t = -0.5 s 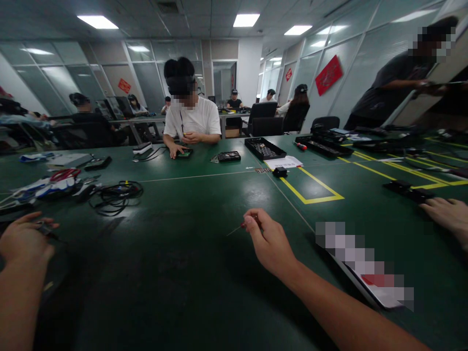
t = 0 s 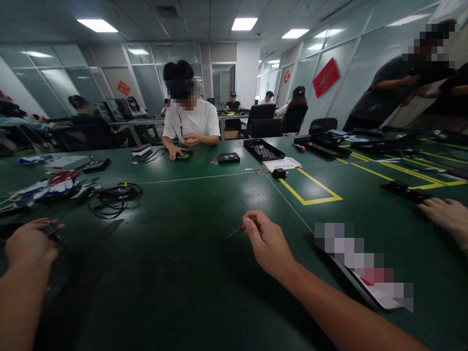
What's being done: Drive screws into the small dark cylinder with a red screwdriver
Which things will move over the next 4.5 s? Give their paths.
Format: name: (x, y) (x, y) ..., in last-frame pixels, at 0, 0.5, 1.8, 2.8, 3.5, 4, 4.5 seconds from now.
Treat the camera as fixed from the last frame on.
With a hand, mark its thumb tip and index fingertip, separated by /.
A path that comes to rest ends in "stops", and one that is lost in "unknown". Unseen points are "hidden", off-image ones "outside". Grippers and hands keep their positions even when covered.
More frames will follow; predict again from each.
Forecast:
right hand: (245, 219)/(241, 225) (245, 219)/(241, 225) (247, 220)/(244, 215) (248, 221)/(240, 218) (248, 219)/(241, 217) (248, 218)/(243, 219) (251, 212)/(246, 216)

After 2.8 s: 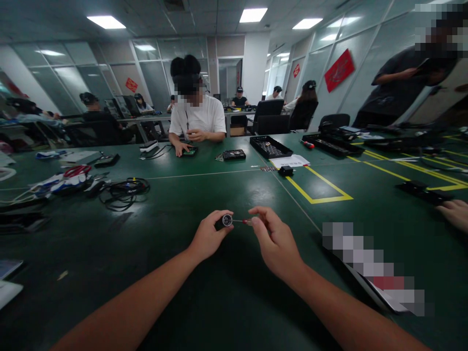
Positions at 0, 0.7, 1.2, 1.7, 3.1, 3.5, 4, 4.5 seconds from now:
small red screwdriver: (249, 221) (248, 218) (249, 218) (251, 216) (254, 215) (256, 213) (264, 205) (266, 204)
small round metal insert: (227, 220) (226, 218) (227, 220) (228, 221) (229, 221) (239, 228) stops
left hand: (231, 226)/(233, 215) (230, 225)/(232, 214) (230, 226)/(233, 214) (232, 227)/(235, 214) (230, 227)/(234, 214) (231, 228)/(234, 215) (229, 219)/(231, 209) (239, 229)/(242, 224)
right hand: (254, 217)/(246, 214) (254, 215)/(246, 213) (254, 214)/(249, 215) (258, 208)/(252, 212) (263, 205)/(258, 212) (265, 203)/(260, 209) (277, 199)/(269, 203) (280, 197)/(273, 201)

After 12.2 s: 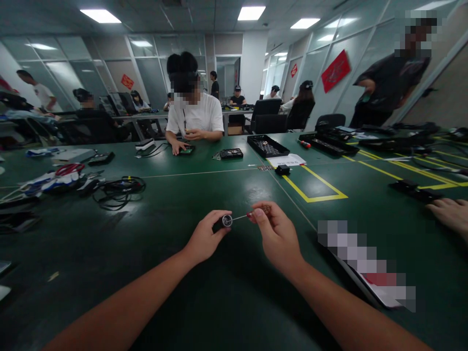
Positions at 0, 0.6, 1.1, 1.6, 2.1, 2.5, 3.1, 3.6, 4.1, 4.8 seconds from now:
right hand: (255, 209)/(251, 208) (249, 214)/(244, 212) (254, 209)/(245, 215) (254, 208)/(244, 214) (252, 210)/(245, 215) (252, 209)/(246, 212) (252, 210)/(249, 209) (263, 199)/(260, 208) (258, 204)/(253, 210) (262, 203)/(257, 207)

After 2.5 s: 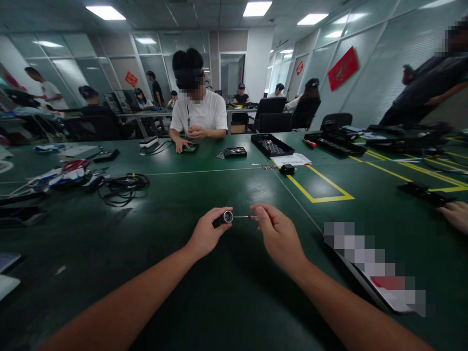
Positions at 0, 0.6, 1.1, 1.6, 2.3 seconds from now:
small red screwdriver: (251, 216) (250, 213) (259, 210) (255, 212) (259, 210)
small round metal insert: (228, 216) (229, 217) (230, 217) (231, 221) (236, 227)
right hand: (257, 208)/(250, 211) (257, 209)/(254, 208) (268, 198)/(264, 207) (263, 204)/(258, 210) (267, 203)/(262, 206)

